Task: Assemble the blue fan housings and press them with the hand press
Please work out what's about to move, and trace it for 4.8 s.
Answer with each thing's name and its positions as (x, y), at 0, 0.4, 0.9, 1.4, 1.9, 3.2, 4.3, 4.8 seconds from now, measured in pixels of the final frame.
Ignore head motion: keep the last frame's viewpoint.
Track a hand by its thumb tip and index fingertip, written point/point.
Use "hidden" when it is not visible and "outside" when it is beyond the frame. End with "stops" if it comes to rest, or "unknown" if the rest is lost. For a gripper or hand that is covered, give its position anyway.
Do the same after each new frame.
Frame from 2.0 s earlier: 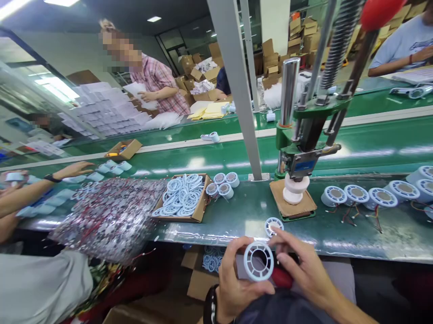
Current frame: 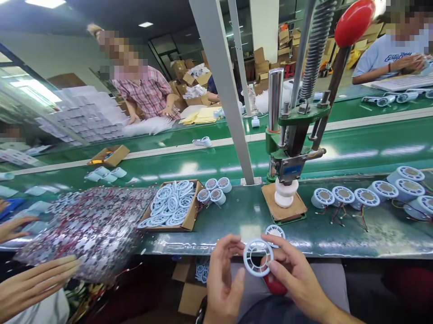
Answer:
blue spoked plastic ring: (258, 257) (255, 262) (213, 275) hidden hidden hidden hidden hidden
blue spoked plastic ring: hidden hidden hidden hidden (174, 209) (253, 261) (256, 269) (272, 239)
left hand: (239, 267)/(233, 241) (262, 282)/(244, 241) (221, 274)/(211, 263) (168, 217)/(167, 217) (183, 214)/(180, 217) (262, 291)/(230, 230) (268, 316)/(228, 237) (276, 248)/(271, 223)
right hand: (267, 261)/(256, 240) (265, 268)/(257, 239) (296, 220)/(298, 205) (270, 237)/(266, 222) (288, 245)/(283, 232) (268, 253)/(252, 248) (269, 245)/(269, 222) (275, 248)/(271, 221)

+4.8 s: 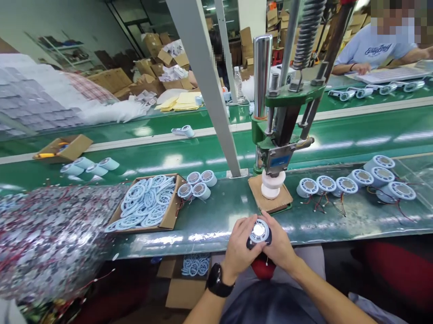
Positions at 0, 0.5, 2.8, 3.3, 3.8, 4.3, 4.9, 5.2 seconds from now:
blue spoked plastic ring: hidden hidden hidden hidden hidden (222, 222) (244, 259) (246, 261)
blue fan housing with wires: (258, 233) (259, 234) (273, 186) (280, 186) (310, 194) stops
blue fan housing with wires: (201, 191) (201, 191) (231, 198) (240, 202) (240, 202) (248, 214) (250, 220) (250, 220)
left hand: (262, 239)/(257, 215) (255, 242)/(264, 215) (225, 203)/(223, 189) (159, 199)/(160, 197) (155, 203)/(165, 200) (220, 218)/(222, 208) (256, 299)/(213, 245) (256, 306)/(203, 246)

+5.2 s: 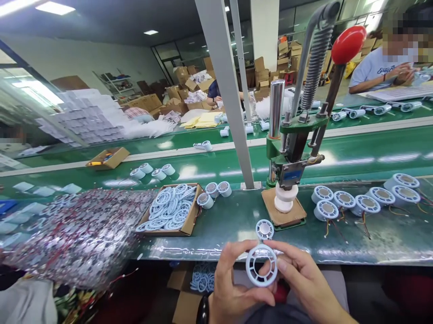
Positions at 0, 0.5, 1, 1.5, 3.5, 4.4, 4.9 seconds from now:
blue spoked plastic ring: (262, 265) (258, 269) (256, 248) (263, 238) hidden hidden hidden
blue fan housing with wires: (265, 230) (265, 230) (264, 233) (263, 242) (284, 205) (284, 202) (313, 210)
press lever with red knob: (349, 44) (349, 44) (349, 44) (349, 44) outside (351, 48) (351, 48)
left hand: (272, 310)/(227, 245) (267, 315)/(221, 244) (266, 273)/(235, 228) (263, 247)/(252, 221) (291, 208)/(283, 189) (275, 195)/(283, 191) (220, 167)/(218, 163)
right hand: (273, 261)/(259, 244) (274, 258)/(255, 246) (261, 241)/(259, 219) (267, 247)/(266, 224) (421, 243)/(419, 243) (277, 202)/(291, 185) (307, 209)/(307, 197)

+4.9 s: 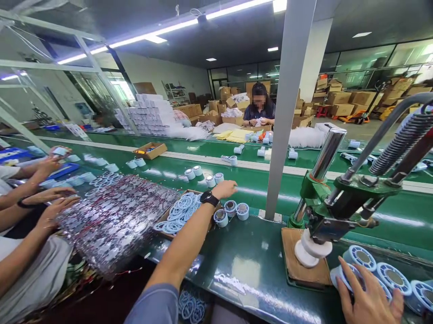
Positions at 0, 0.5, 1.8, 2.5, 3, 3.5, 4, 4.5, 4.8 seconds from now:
blue spoked plastic ring: hidden hidden (285, 320) (268, 314) (265, 312) (264, 315) (270, 286) stops
blue fan housing with wires: (346, 278) (358, 281) stops
blue fan housing with wires: (242, 211) (264, 248) (277, 278) (264, 278) (268, 282) (268, 285) (270, 291) stops
left hand: (244, 188)/(242, 184) (267, 257)/(263, 237) outside/(280, 286) outside/(264, 285) outside/(260, 284) outside/(262, 288) (272, 298)/(270, 269) (270, 296)/(265, 270) (271, 296)/(266, 270)

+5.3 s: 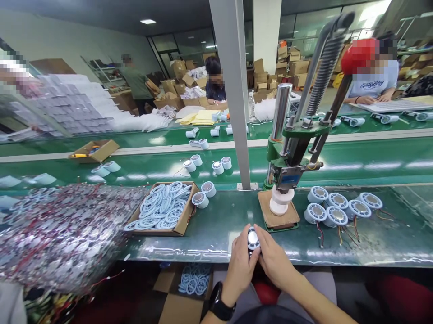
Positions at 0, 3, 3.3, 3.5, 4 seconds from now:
blue fan housing with wires: (253, 241) hidden (318, 221) stops
blue fan housing with wires: (218, 167) (218, 167) (218, 167) (206, 212) (256, 237)
left hand: (254, 245)/(250, 227) (197, 193)/(197, 186) (168, 202)/(163, 198) (170, 202)/(165, 197) (207, 226)/(211, 217)

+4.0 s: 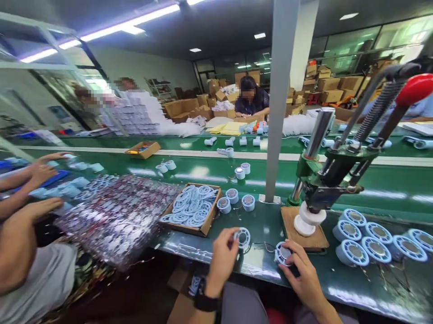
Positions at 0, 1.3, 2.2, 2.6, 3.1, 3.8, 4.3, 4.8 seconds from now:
blue spoked plastic ring: (242, 238) (284, 272) (234, 298) hidden hidden hidden hidden hidden
blue spoked plastic ring: hidden hidden hidden hidden hidden (272, 275) (276, 271) (240, 310)
blue fan housing with wires: (283, 254) (300, 253) (291, 259) (289, 265) (282, 255) (285, 254) stops
left hand: (230, 232)/(234, 224) (298, 315)/(284, 248) (239, 299)/(234, 284) (173, 259)/(170, 251) (203, 206)/(201, 213) (263, 246)/(269, 243) (280, 302)/(266, 253) (237, 317)/(238, 291)
right hand: (281, 260)/(283, 264) (296, 266)/(292, 233) (289, 260)/(288, 239) (280, 266)/(277, 254) (285, 268)/(270, 257) (284, 265)/(278, 241) (290, 259)/(287, 236) (299, 261)/(294, 245)

